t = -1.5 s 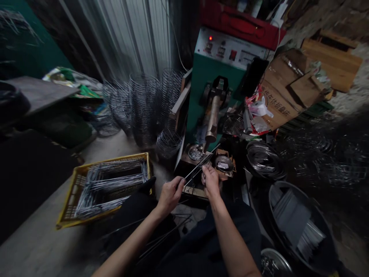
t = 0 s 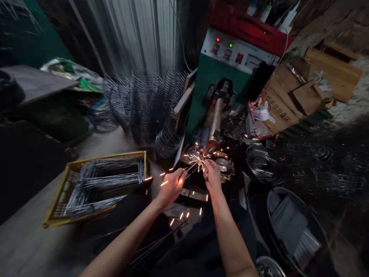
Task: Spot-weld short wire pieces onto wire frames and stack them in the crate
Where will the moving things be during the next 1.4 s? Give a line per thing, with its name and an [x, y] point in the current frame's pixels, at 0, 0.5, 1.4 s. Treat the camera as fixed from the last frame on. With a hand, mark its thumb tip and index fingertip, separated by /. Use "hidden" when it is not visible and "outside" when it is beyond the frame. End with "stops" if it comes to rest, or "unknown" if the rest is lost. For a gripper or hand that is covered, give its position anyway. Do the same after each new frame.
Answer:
rectangular wire frame: [195, 167] [202, 160] [153, 176]
short wire piece: [203, 162] [209, 158] hidden
left hand: [187, 173]/[187, 180] [192, 166]/[191, 173] [143, 186]/[140, 189]
right hand: [206, 160]/[205, 163] [211, 157]/[210, 160] [197, 213]/[198, 214]

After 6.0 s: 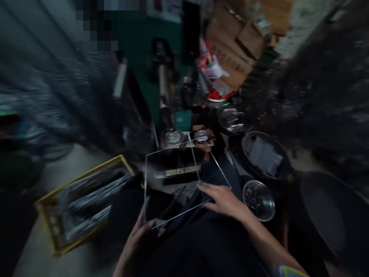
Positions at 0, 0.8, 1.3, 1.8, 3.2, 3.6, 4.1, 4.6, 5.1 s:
rectangular wire frame: [184, 182] [180, 173] [176, 174] stops
straight wire crossbar: [196, 168] [191, 167] [181, 170] [180, 169] [176, 169] [190, 166] [176, 173] [179, 170] [179, 169]
left hand: [157, 215]/[159, 201] [145, 217]/[143, 196] [143, 221]/[139, 199] [143, 219]/[143, 196] [141, 220]/[138, 197] [141, 221]/[138, 198] [144, 223]/[146, 198] [144, 226]/[143, 200] [143, 224]/[141, 199]
right hand: [204, 206]/[195, 186] [202, 206]/[190, 187] [193, 207]/[182, 187] [190, 206]/[180, 186] [187, 207]/[177, 188] [191, 195]/[185, 177] [188, 213]/[176, 192] [193, 212]/[180, 193] [195, 210]/[180, 192]

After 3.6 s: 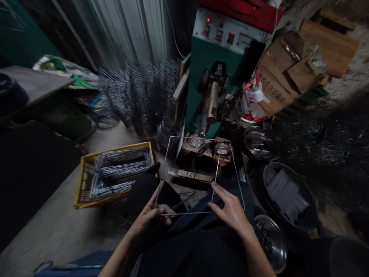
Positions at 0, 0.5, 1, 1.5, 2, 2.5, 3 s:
rectangular wire frame: [201, 175] [203, 177] [203, 177] [204, 175] [205, 173] [205, 172] [204, 126]
straight wire crossbar: [216, 175] [203, 176] [205, 175] [206, 174] [207, 171] [208, 171] [205, 125]
left hand: [166, 207]/[164, 186] [168, 211]/[171, 189] [167, 213]/[169, 190] [168, 211]/[167, 188] [171, 210]/[166, 185] [173, 212]/[167, 185] [181, 146]/[176, 132]
right hand: [211, 203]/[210, 184] [204, 220]/[200, 195] [208, 222]/[202, 197] [210, 220]/[203, 196] [209, 217]/[204, 192] [210, 216]/[205, 194] [208, 150]/[211, 136]

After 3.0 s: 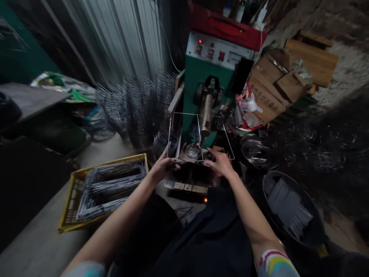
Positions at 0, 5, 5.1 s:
short wire piece: hidden [254, 187] [239, 178]
right hand: [204, 162]/[207, 148] [256, 194]/[255, 196] [240, 182]/[239, 186]

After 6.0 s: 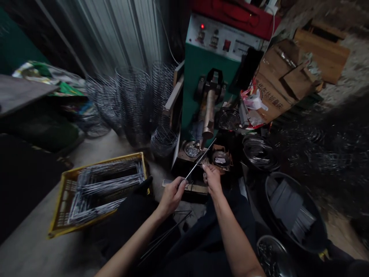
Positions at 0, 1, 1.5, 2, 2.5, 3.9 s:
rectangular wire frame: [199, 161] [197, 158] [196, 157] [194, 156] [199, 152] hidden
short wire piece: [202, 164] [201, 159] [202, 155] [201, 153] [203, 153] hidden
left hand: [186, 182]/[187, 186] [186, 175]/[187, 180] [186, 170]/[188, 175] [186, 170]/[188, 176] [187, 166]/[189, 173] [46, 197]/[61, 196]
right hand: [203, 164]/[204, 168] [202, 157]/[203, 160] [202, 154]/[203, 157] [201, 154]/[203, 156] [205, 152]/[206, 156] [190, 212]/[192, 213]

